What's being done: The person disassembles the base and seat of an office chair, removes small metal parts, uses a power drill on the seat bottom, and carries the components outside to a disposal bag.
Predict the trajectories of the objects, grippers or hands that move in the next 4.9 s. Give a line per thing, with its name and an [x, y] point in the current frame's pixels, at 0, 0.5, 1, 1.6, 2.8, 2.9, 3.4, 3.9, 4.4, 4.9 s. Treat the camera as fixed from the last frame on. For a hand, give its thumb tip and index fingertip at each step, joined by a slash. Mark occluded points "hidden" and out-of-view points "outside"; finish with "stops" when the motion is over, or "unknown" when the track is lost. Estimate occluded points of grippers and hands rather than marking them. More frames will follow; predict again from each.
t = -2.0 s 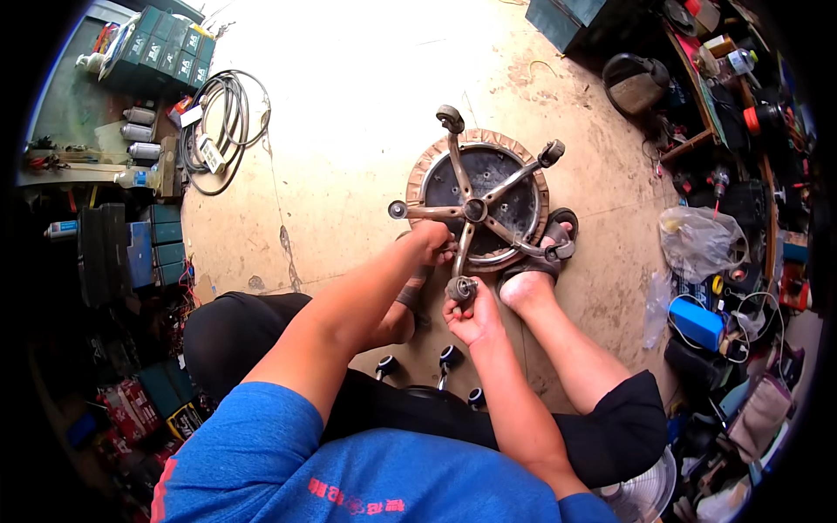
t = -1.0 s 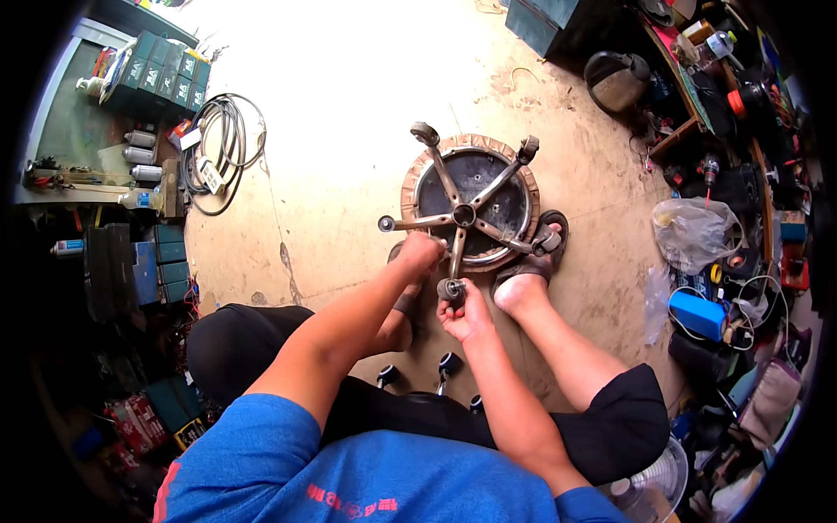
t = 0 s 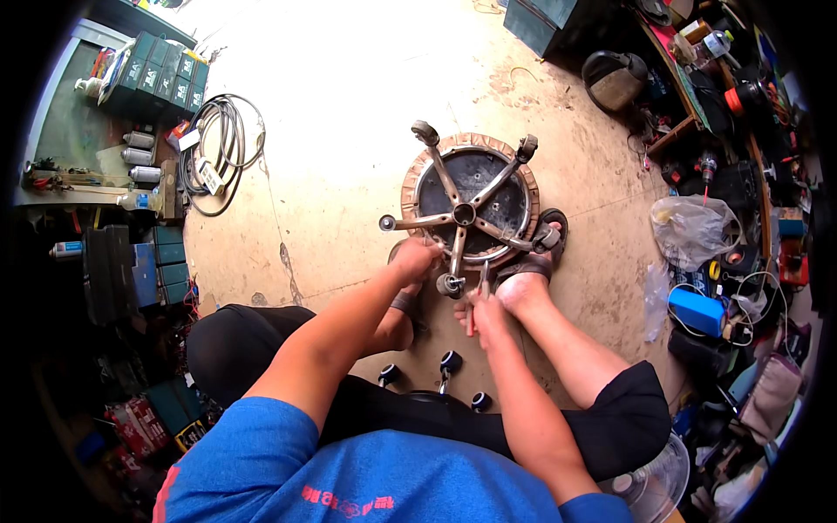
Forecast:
five-legged metal chair base with casters: [463, 214] [466, 213] [480, 223] stops
red-handled cutting pliers: [479, 293] [434, 291] [466, 294] [457, 287] [453, 280] [454, 279] [458, 282] [450, 278] [460, 274] [463, 271]
left hand: [443, 246]/[440, 260] [439, 245]/[432, 255] [461, 256]/[457, 257] [440, 279]/[438, 274] [407, 238]/[404, 228] [423, 236]/[420, 211] [424, 243]/[430, 202] stops
right hand: [469, 293]/[464, 297] [437, 281]/[427, 286] [462, 291]/[454, 298] [458, 293]/[449, 297] [456, 270]/[444, 277] [454, 267]/[445, 276] [451, 280]/[455, 296] [456, 268]/[438, 270] [462, 269]/[448, 282] [462, 266]/[452, 281]

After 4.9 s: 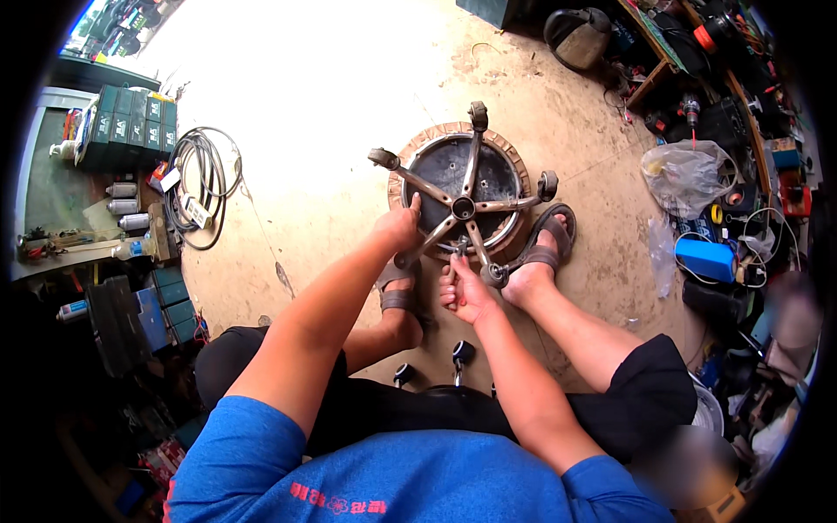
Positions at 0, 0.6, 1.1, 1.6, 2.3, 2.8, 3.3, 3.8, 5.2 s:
red-handled cutting pliers: [458, 260] [459, 261] [459, 258] [452, 266] [455, 247] [563, 215] [519, 233] [516, 235] [500, 264]
left hand: [417, 239]/[413, 196] [420, 234]/[412, 195] [418, 232]/[415, 193] [423, 231]/[417, 197] [460, 214]/[445, 227] [443, 202]/[453, 202] [475, 243]/[485, 243] [488, 263]/[497, 262] [428, 212]/[444, 186]
right hand: [456, 255]/[449, 272] [445, 258]/[442, 274] [449, 259]/[443, 266] [450, 271]/[457, 281] [446, 240]/[438, 250] [559, 221]/[554, 226] [518, 236]/[507, 243] [511, 233]/[505, 242] [482, 272]/[490, 283]

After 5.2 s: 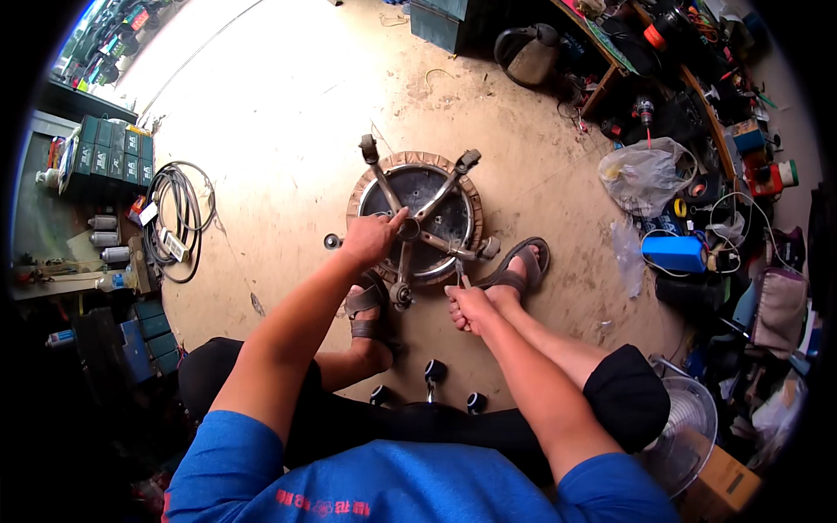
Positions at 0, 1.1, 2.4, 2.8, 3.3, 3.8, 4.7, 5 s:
red-handled cutting pliers: [462, 280] [456, 280] [461, 290] [456, 285] [454, 270] [447, 272] [456, 275] [436, 271]
left hand: [388, 235]/[402, 209] [403, 247]/[409, 216] [403, 239]/[413, 217] [403, 239]/[412, 221] [429, 246]/[422, 247] stops
right hand: [445, 290]/[454, 300] [441, 286]/[450, 299] [455, 292]/[451, 307] [453, 298]/[451, 301] [457, 259]/[446, 269] [441, 263]/[436, 276] [458, 266]/[447, 274] [446, 254]/[435, 262]

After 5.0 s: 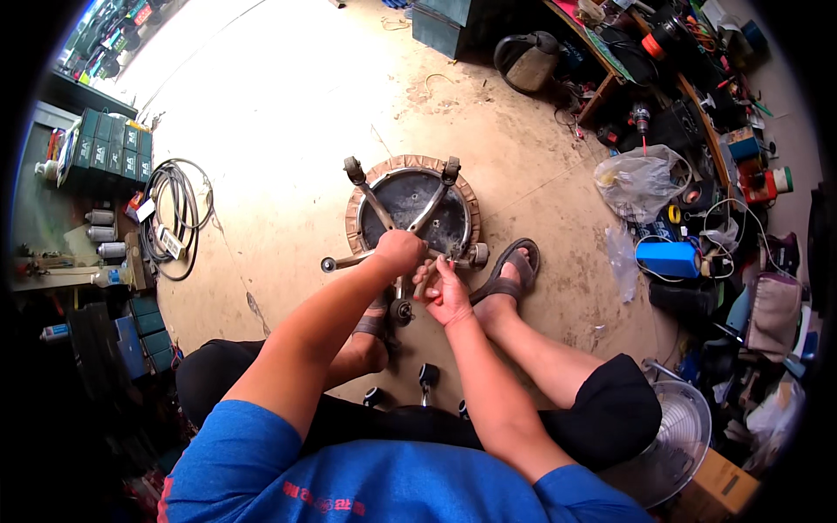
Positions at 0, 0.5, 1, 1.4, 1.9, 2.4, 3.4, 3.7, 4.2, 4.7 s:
five-legged metal chair base with casters: [402, 245] [403, 244] [401, 241] [402, 243] [402, 242] [401, 243] [329, 255] [322, 251] [298, 186] [254, 220]
red-handled cutting pliers: [432, 272] [430, 267] [429, 270] [435, 273] [455, 296] [487, 257] [370, 266] [356, 268] [422, 272] [437, 269]
left hand: [421, 253]/[418, 252] [422, 253]/[413, 256] [413, 250]/[410, 251] [415, 252]/[419, 251] [416, 246]/[416, 244] [417, 277]/[403, 273] [333, 238]/[329, 268] [295, 257]/[295, 263] [220, 178]/[227, 195] [239, 259]/[243, 263]
right hand: [442, 256]/[430, 264] [440, 249]/[429, 257] [434, 255]/[424, 266] [444, 259]/[434, 271] [450, 310]/[449, 320] [483, 252]/[473, 265] [356, 284]/[351, 269] [346, 284]/[343, 271] [413, 272]/[410, 265] [433, 276]/[424, 272]

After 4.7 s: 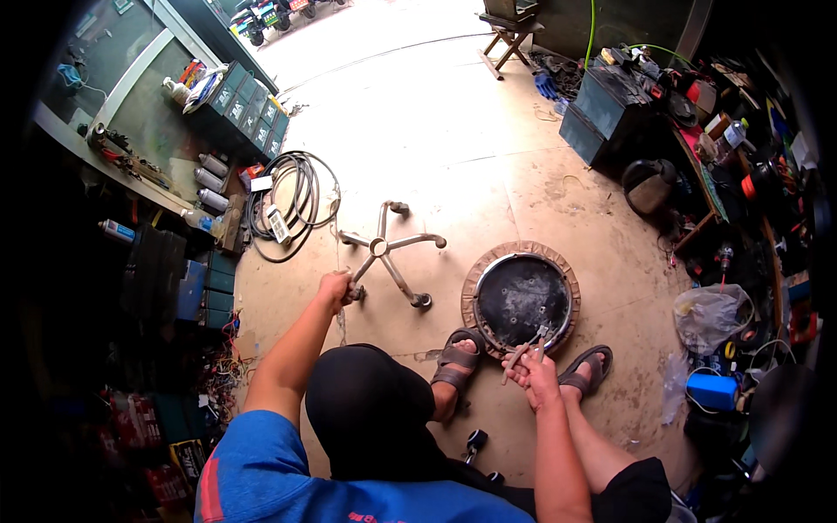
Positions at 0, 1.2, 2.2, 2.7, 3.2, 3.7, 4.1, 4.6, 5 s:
five-legged metal chair base with casters: [379, 247] [361, 276] stops
red-handled cutting pliers: [530, 350] [558, 366] [552, 348] [555, 354] [553, 355] [559, 351] [568, 350] [595, 389] [568, 412]
bent metal wire scraps: hidden hidden [540, 337] [540, 337] [540, 337] [529, 347] [535, 328] [565, 337] [535, 357]
left hand: [348, 275]/[350, 279] [515, 293]/[519, 292] [501, 332]/[517, 304] [501, 333]/[517, 304] [503, 333]/[518, 305] [500, 333]/[518, 306] [518, 321]/[522, 311] [587, 325]/[578, 336] [561, 347]/[560, 350]
right hand: [525, 355]/[517, 349] [531, 371]/[523, 370] [534, 348]/[524, 349] [531, 361]/[522, 366] [530, 354]/[522, 361] [539, 366]/[547, 368] [547, 360]/[554, 362] [580, 367]/[588, 366] [583, 390]/[582, 384]

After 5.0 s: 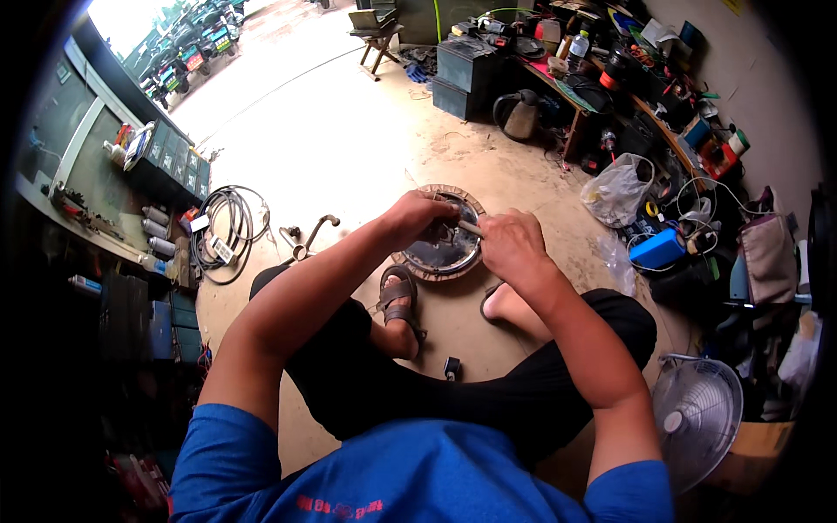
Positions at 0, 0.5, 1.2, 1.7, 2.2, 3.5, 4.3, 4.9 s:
red-handled cutting pliers: [468, 228] [494, 203] [523, 186] [509, 190] [537, 244] [520, 191] stops
black and red cordless drill: [607, 143] [607, 143] [607, 143] [607, 143] [607, 143] [615, 149] [568, 164] [457, 126]
bent metal wire scraps: [443, 230] [418, 193] [456, 236] [447, 229] [396, 202] [404, 135] [375, 155] hidden
left hand: [455, 209]/[458, 215] [418, 170]/[434, 166] [464, 215]/[471, 219] [455, 209]/[464, 214] [401, 188]/[418, 188] [402, 141]/[399, 150] [395, 136]/[401, 141] [434, 184]/[448, 169]
right hand: [490, 235]/[490, 235] [490, 214]/[484, 224] [509, 183]/[497, 191] [493, 191]/[485, 200] [531, 242]/[531, 239] [613, 156]/[623, 161] [589, 145]/[591, 153] [529, 119]/[537, 136]

